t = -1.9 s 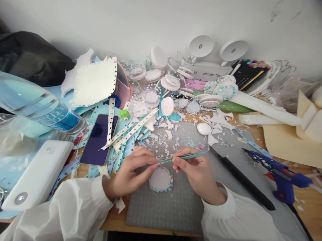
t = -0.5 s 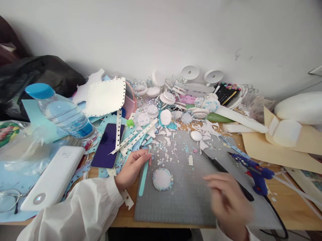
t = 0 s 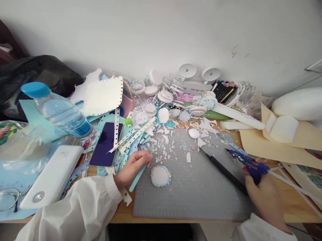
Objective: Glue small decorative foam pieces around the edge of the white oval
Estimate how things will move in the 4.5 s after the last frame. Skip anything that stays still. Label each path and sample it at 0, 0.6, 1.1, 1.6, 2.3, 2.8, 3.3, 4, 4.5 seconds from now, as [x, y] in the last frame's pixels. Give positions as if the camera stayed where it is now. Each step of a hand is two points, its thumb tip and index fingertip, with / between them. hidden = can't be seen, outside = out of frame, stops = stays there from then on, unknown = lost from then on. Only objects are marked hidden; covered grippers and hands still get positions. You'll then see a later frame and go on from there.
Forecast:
teal tweezers: [138, 175] [141, 177] [143, 177] [144, 178] [145, 177] [146, 179] [147, 180] [180, 162] [192, 148]
blue hot glue gun: [252, 166] [230, 147] [188, 154] [189, 155] [203, 149] [247, 166] [244, 164] stops
tiny blue foam piece: hidden hidden [158, 156] [159, 157] [159, 157] hidden hidden hidden [173, 156]
left hand: [153, 154]/[146, 167] [155, 157]/[147, 170] [157, 160]/[149, 174] [159, 161]/[148, 175] [159, 161]/[150, 175] [156, 159]/[152, 173] [156, 158]/[155, 172] [158, 162]/[162, 163] [161, 184]/[164, 160]
right hand: [249, 176]/[256, 178] [212, 151]/[218, 157] [185, 158]/[192, 168] [185, 159]/[193, 170] [192, 152]/[198, 161] [236, 166]/[246, 173] [233, 191]/[237, 188] [173, 157]/[169, 155] [186, 149]/[186, 148]

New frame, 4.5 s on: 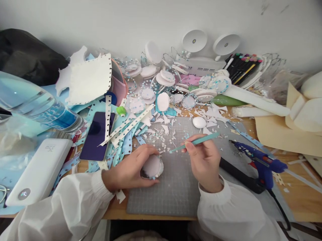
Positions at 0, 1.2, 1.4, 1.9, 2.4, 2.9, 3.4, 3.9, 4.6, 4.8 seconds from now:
teal tweezers: [195, 142] [185, 156] [186, 156] [189, 165] [184, 156] [179, 155] [210, 138] [182, 147] [187, 144] [187, 144]
tiny blue foam piece: [171, 152] [160, 165] [159, 165] [160, 166] [159, 167] [159, 167] hidden hidden hidden hidden
left hand: [157, 181]/[160, 155] [161, 180]/[154, 149] [161, 179]/[155, 149] [161, 181]/[157, 151] [161, 179]/[156, 151] [161, 180]/[159, 150] [159, 179]/[157, 151] [159, 181]/[157, 151] [163, 191]/[161, 154] [163, 194]/[162, 158]
right hand: [186, 144]/[188, 142] [175, 157]/[175, 157] [174, 159]/[175, 158] [174, 166]/[174, 163] [174, 157]/[175, 157] [172, 157]/[172, 157] [192, 137]/[195, 135] [171, 146]/[171, 147] [175, 143]/[175, 145] [175, 144]/[176, 144]

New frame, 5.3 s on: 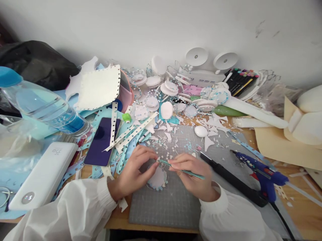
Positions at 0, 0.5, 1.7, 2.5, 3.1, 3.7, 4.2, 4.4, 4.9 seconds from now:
teal tweezers: [182, 170] [184, 162] [187, 154] [183, 159] [183, 159] [184, 158] [184, 159] [183, 158] [185, 154]
tiny white foam piece: [158, 159] [159, 161] hidden [159, 161] [160, 165] [161, 165] [161, 165] [162, 164] [165, 162]
left hand: [157, 163]/[160, 162] [160, 162]/[162, 165] [155, 156]/[155, 152] [156, 162]/[159, 161] [158, 166]/[160, 166] [159, 167]/[162, 168] stops
right hand: [174, 167]/[170, 169] [175, 164]/[177, 163] [177, 154]/[178, 154] [174, 163]/[176, 160] [175, 162]/[177, 158] [178, 158]/[179, 157] [176, 159]/[178, 160] [176, 158]/[178, 159] [181, 155]/[180, 155]

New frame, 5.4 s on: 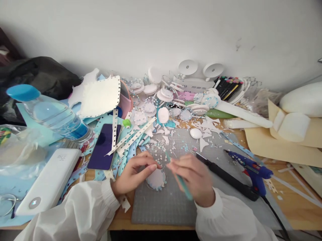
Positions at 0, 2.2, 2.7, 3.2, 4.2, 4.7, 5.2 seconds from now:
teal tweezers: [180, 179] [138, 186] [140, 188] [143, 192] [143, 192] [143, 192] [144, 190]
blue hot glue gun: [253, 169] [273, 170] [197, 153] [197, 160] [192, 162] [192, 163] [221, 157]
left hand: [157, 166]/[162, 170] [154, 163]/[145, 179] [156, 165]/[146, 182] [159, 171]/[146, 186] [160, 172]/[145, 184] [159, 173]/[145, 185] [159, 171]/[148, 186]
right hand: [172, 168]/[165, 169] [251, 171]/[265, 180] [189, 158]/[192, 153] [189, 162]/[191, 159] [186, 164]/[187, 161] [186, 163]/[188, 162] [206, 157]/[216, 155]

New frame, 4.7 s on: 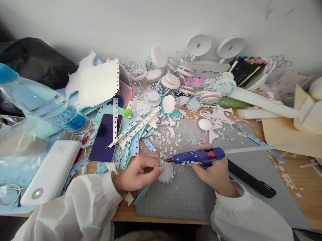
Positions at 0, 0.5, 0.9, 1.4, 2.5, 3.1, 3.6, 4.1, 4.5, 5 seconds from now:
teal tweezers: [146, 188] [147, 186] [147, 181] [148, 184] [204, 144] [197, 152] [199, 156] [195, 153] [193, 153] [196, 155]
blue hot glue gun: [200, 157] [235, 152] [268, 160] [273, 160] stops
tiny white foam piece: [163, 162] hidden hidden hidden [181, 155] [178, 166] [177, 165] [174, 168] stops
left hand: [164, 168]/[148, 180] [163, 166]/[152, 181] [157, 155]/[155, 172] [158, 155]/[159, 171] [167, 183]/[171, 160] stops
right hand: [193, 157]/[195, 156] [217, 150]/[229, 149] [259, 164]/[265, 172] [250, 192]/[257, 195] [196, 146]/[197, 147] [190, 155]/[190, 156] [189, 160]/[191, 161] [186, 157]/[187, 156] [185, 156]/[187, 157] [186, 158]/[187, 159]

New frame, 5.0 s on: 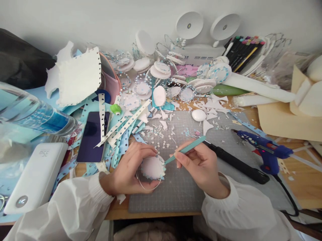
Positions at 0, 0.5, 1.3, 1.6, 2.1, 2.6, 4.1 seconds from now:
teal tweezers: [186, 149] [184, 148] [175, 150] [175, 149] [198, 132] [189, 142] [180, 140]
white oval with blue and white foam trim: [152, 168] [151, 169] [151, 173] [150, 173] [150, 171] [156, 177] [155, 178]
left hand: [158, 178]/[158, 156] [159, 180]/[159, 156] [158, 189]/[157, 162] [157, 190]/[155, 162] [156, 186]/[156, 159] [163, 198]/[165, 164] [140, 147]/[144, 151]
right hand: [175, 153]/[176, 155] [175, 153]/[177, 152] [173, 149]/[172, 151] [173, 147]/[174, 150] [196, 130]/[196, 135] [177, 140]/[181, 142] [170, 139]/[177, 142]

